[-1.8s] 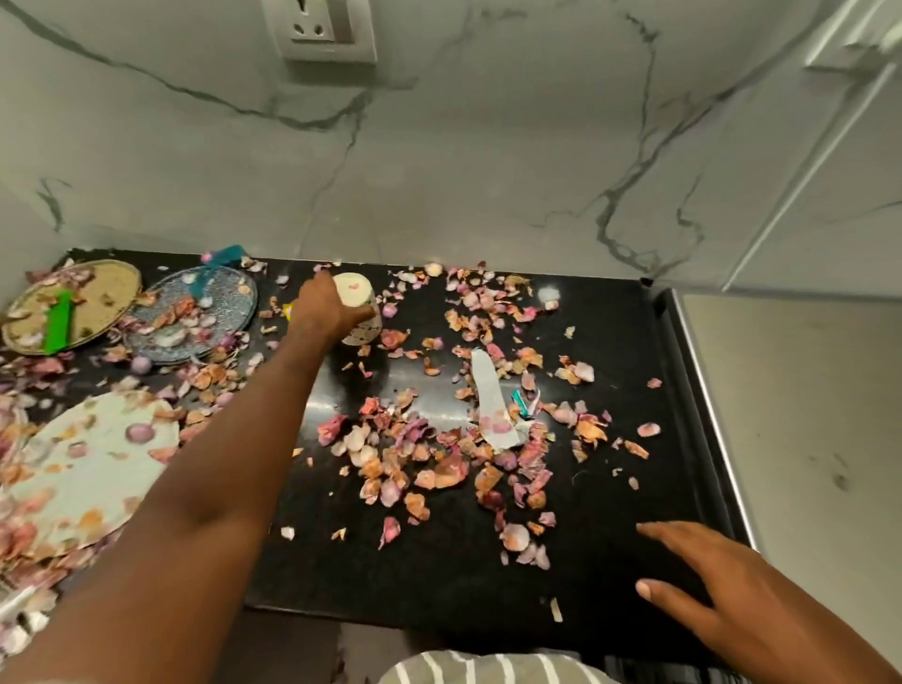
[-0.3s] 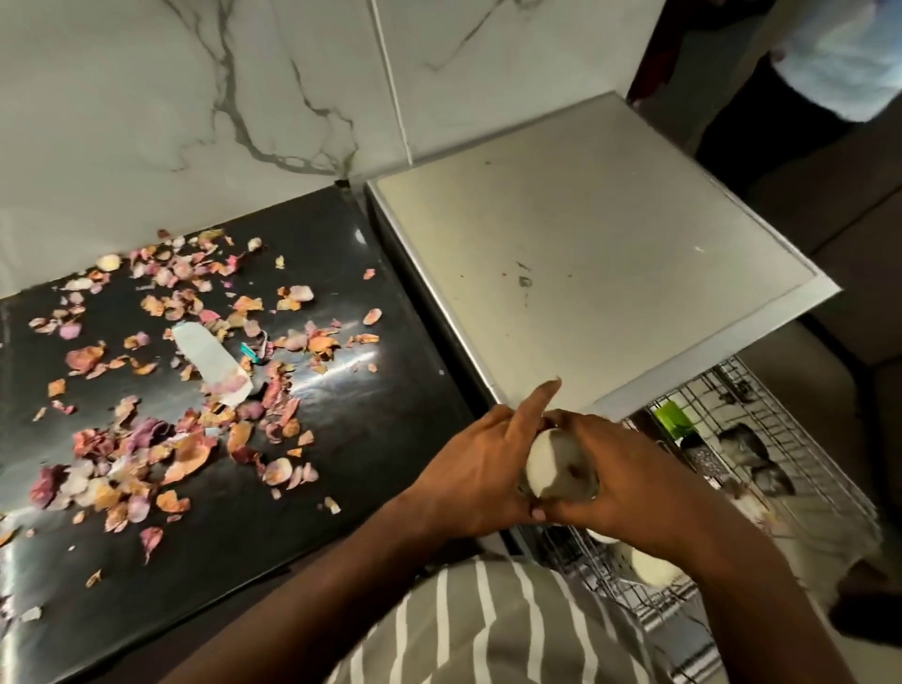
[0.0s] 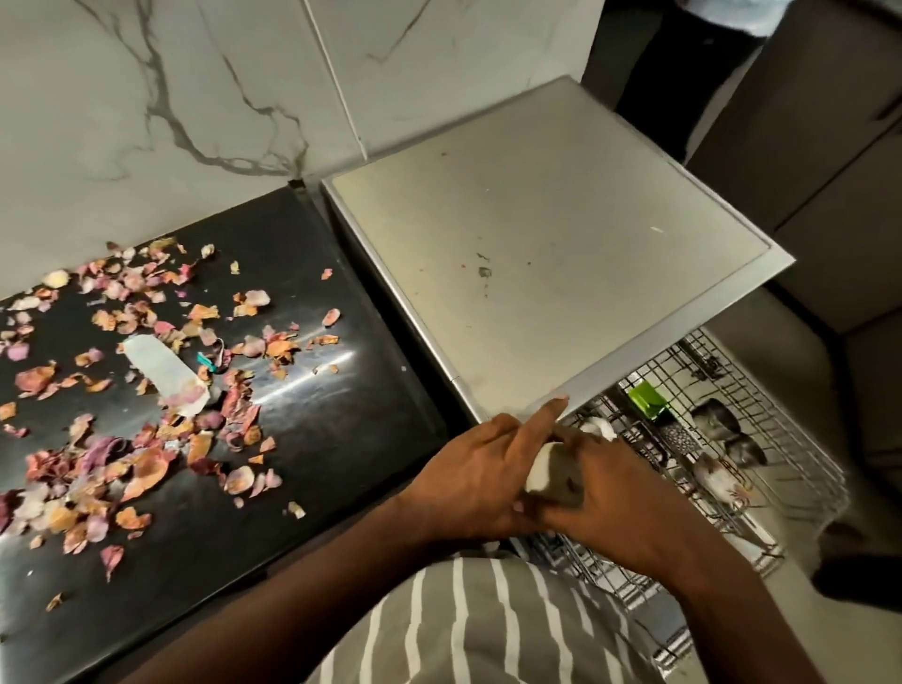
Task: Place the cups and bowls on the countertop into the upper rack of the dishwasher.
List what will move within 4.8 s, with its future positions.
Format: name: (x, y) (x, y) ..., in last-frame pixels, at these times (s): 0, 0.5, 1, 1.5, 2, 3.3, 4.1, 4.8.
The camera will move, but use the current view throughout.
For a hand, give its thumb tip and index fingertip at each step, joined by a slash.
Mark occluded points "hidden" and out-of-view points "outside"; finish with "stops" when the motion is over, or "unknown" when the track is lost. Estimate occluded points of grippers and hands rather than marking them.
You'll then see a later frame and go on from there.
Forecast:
cream patterned mug: (555, 474) (635, 478) (562, 441) (547, 449) (549, 455) (565, 451) stops
left hand: (562, 523)/(555, 390) (533, 476)/(538, 394) (519, 504)/(513, 425) (506, 491)/(493, 416) (492, 481)/(478, 408) (433, 483)/(425, 407) (180, 568)/(149, 498) (339, 528)/(322, 455)
right hand: (517, 508)/(527, 457) (624, 504)/(639, 436) (566, 464)/(568, 417) (557, 472)/(546, 417) (557, 474)/(545, 420) (522, 452)/(506, 420) (138, 536)/(171, 491) (320, 516)/(294, 476)

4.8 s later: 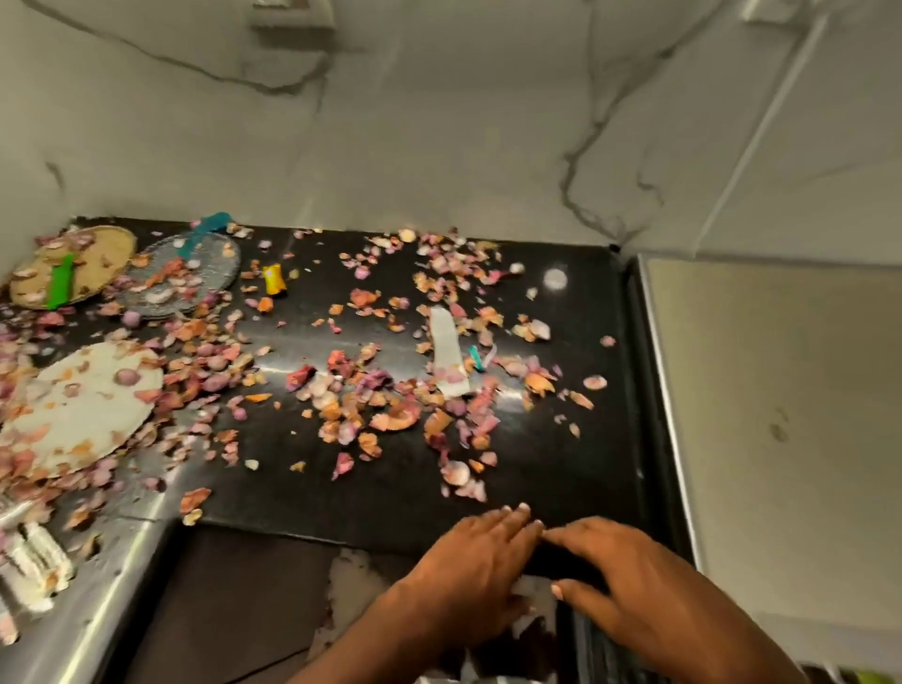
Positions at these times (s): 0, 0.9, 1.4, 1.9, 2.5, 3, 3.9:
left hand: (535, 595)/(548, 512) (573, 673)/(574, 565) outside/(573, 571) outside outside outside outside
right hand: (546, 581)/(529, 519) outside outside outside outside outside outside

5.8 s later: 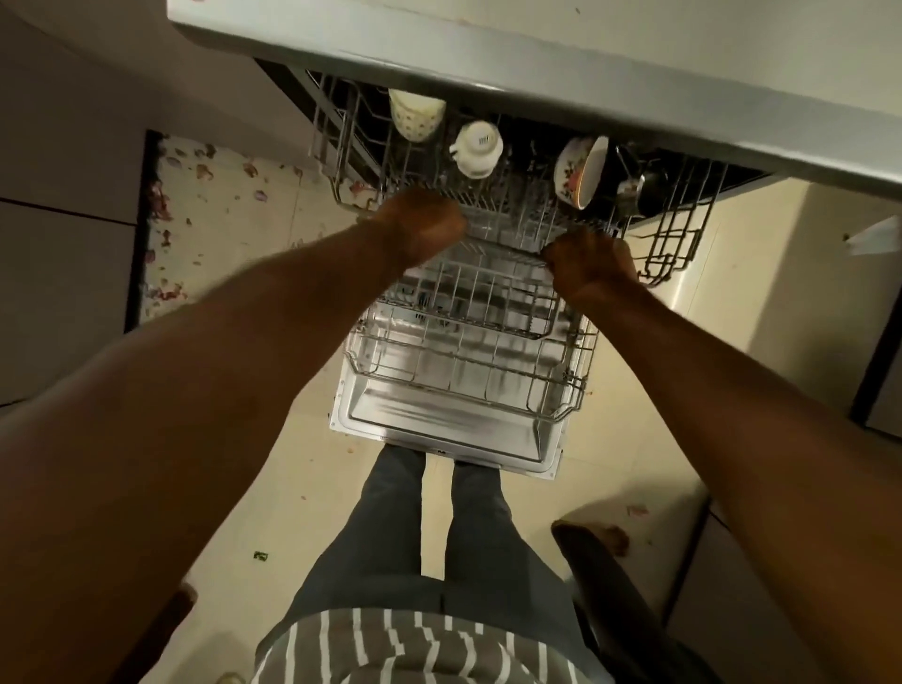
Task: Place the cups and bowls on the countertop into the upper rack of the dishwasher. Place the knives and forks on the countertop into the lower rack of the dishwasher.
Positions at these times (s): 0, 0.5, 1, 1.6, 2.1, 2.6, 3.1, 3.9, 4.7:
upper dishwasher rack: (514, 176) (542, 130) (539, 104) (539, 104) (539, 104) (539, 104) (539, 104) hidden hidden
left hand: (455, 218)/(443, 235) (446, 217)/(479, 162) (390, 492)/(415, 446) (374, 460)/(387, 397) (289, 477)/(283, 418) (69, 512)/(13, 456) outside outside outside
right hand: (567, 263)/(559, 266) (593, 190)/(615, 164) (500, 491)/(500, 427) (463, 444)/(458, 378) (364, 462)/(345, 396) (124, 500)/(86, 437) outside outside outside

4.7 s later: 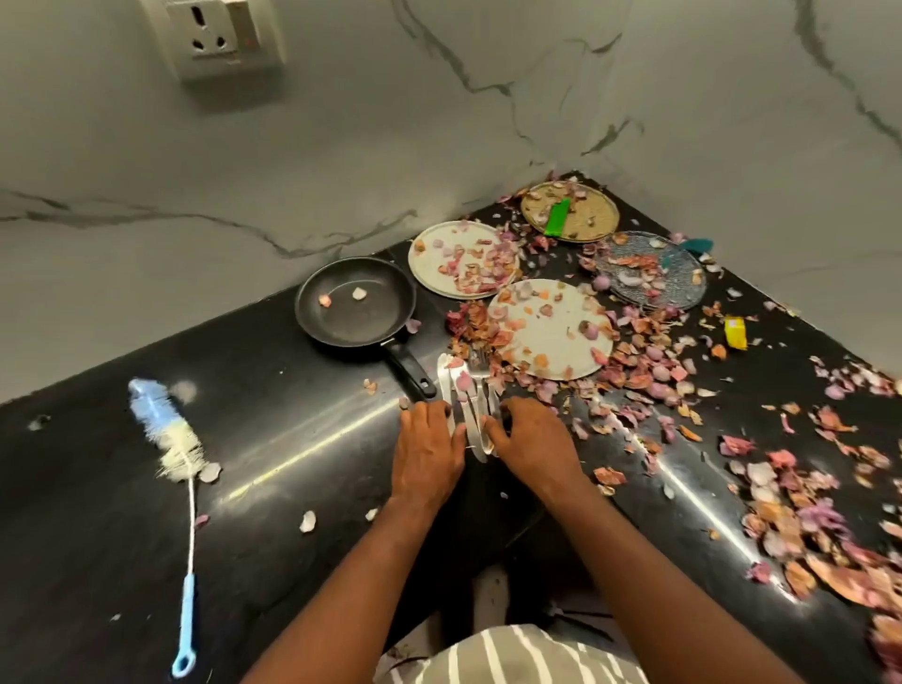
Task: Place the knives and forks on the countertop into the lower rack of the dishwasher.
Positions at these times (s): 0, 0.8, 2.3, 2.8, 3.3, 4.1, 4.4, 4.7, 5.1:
bunch of steel knives and forks: (469, 403) (470, 400) (497, 371) (529, 362) (530, 364) (535, 384) stops
left hand: (458, 427)/(446, 417) (453, 427)/(443, 411) (523, 409)/(515, 423) (490, 403)/(453, 392) (480, 407)/(467, 413) (499, 409)/(473, 404) (492, 413)/(480, 419) (491, 419)/(479, 421) (504, 401)/(497, 385)
right hand: (487, 418)/(504, 420) (485, 413)/(500, 422) (508, 365)/(497, 388) (521, 359)/(520, 384) (522, 359)/(519, 384) (529, 354)/(535, 389) (527, 355)/(537, 389) (534, 351)/(537, 390) (533, 354)/(524, 387)

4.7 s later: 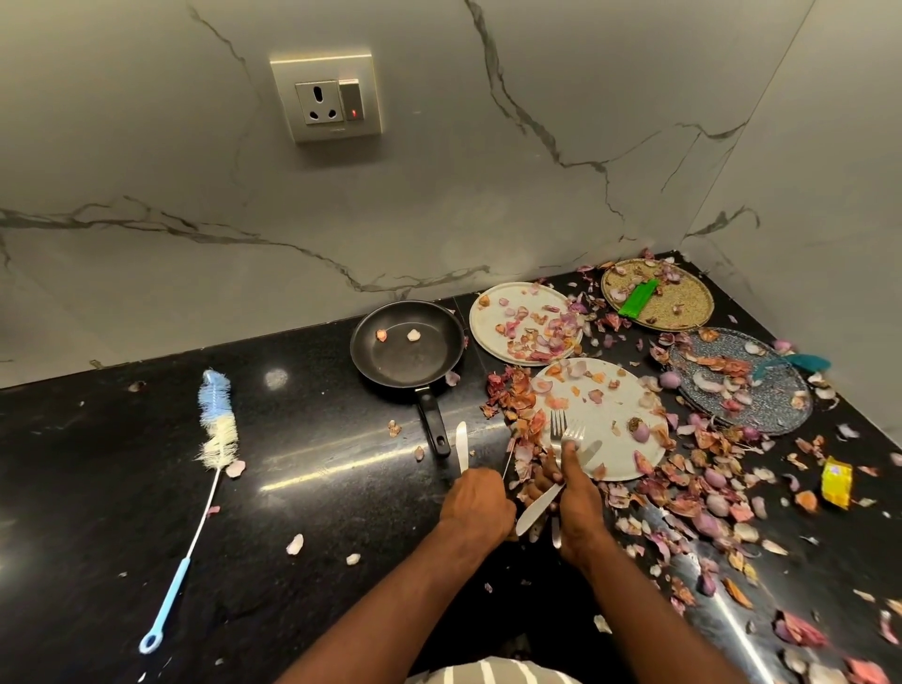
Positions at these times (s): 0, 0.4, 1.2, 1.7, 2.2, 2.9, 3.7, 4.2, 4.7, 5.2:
bunch of steel knives and forks: (561, 472) (558, 472) (583, 471) (586, 475) (562, 469) (579, 474) (612, 561) outside outside outside
left hand: (501, 498)/(490, 496) (513, 485)/(509, 467) (488, 491)/(458, 475) (454, 503)/(452, 500) (475, 493)/(479, 498) (486, 493)/(503, 481) (627, 548)/(632, 546) (705, 639)/outside outside unknown
right hand: (563, 440)/(556, 483) (559, 443)/(542, 476) (583, 428)/(578, 464) (583, 434)/(576, 466) (538, 431)/(538, 455) (577, 419)/(553, 440) (668, 506)/(605, 564) outside outside unknown

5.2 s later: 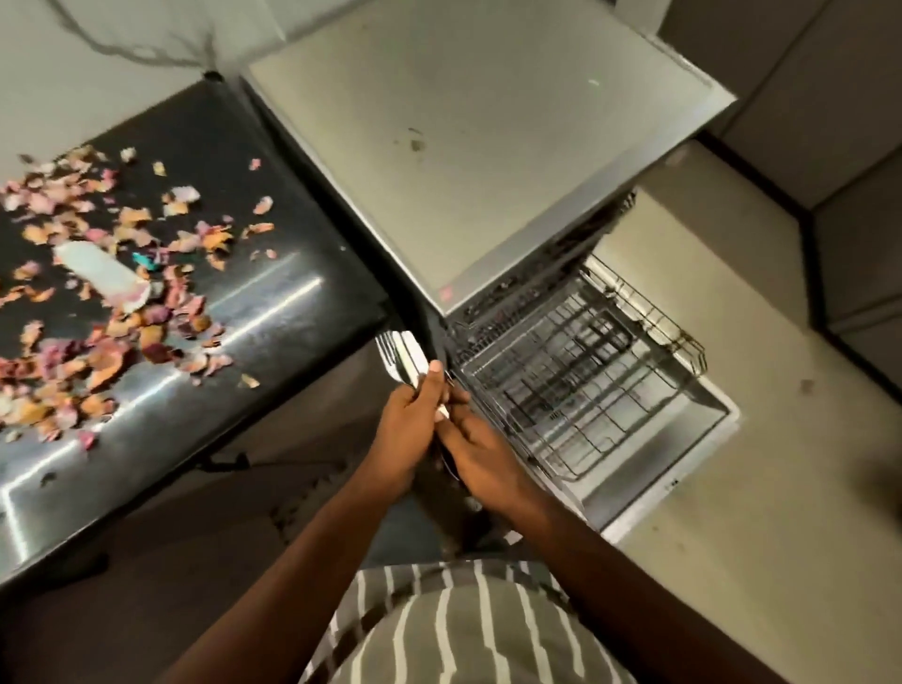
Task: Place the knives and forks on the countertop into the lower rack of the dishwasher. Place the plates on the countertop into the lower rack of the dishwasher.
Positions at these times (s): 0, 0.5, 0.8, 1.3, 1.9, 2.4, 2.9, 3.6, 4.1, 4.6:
bunch of steel knives and forks: (420, 384) (508, 382) (531, 375) (563, 379) (551, 366) (553, 365) (553, 365) (553, 365) hidden hidden
left hand: (439, 363)/(461, 404) (531, 368)/(531, 405) (535, 380)/(537, 390) (533, 389)/(534, 395) (539, 391)/(540, 400) (549, 402)/(548, 411) (543, 423)/(548, 413) (467, 410)/(478, 394) (87, 424)/(91, 405) outside
right hand: (432, 408)/(418, 421) (494, 416)/(487, 420) (503, 409)/(506, 397) (544, 387)/(542, 383) (541, 386)/(543, 389) (539, 419)/(542, 411) (559, 413)/(553, 403) (475, 389)/(455, 384) (128, 398)/(86, 409) outside

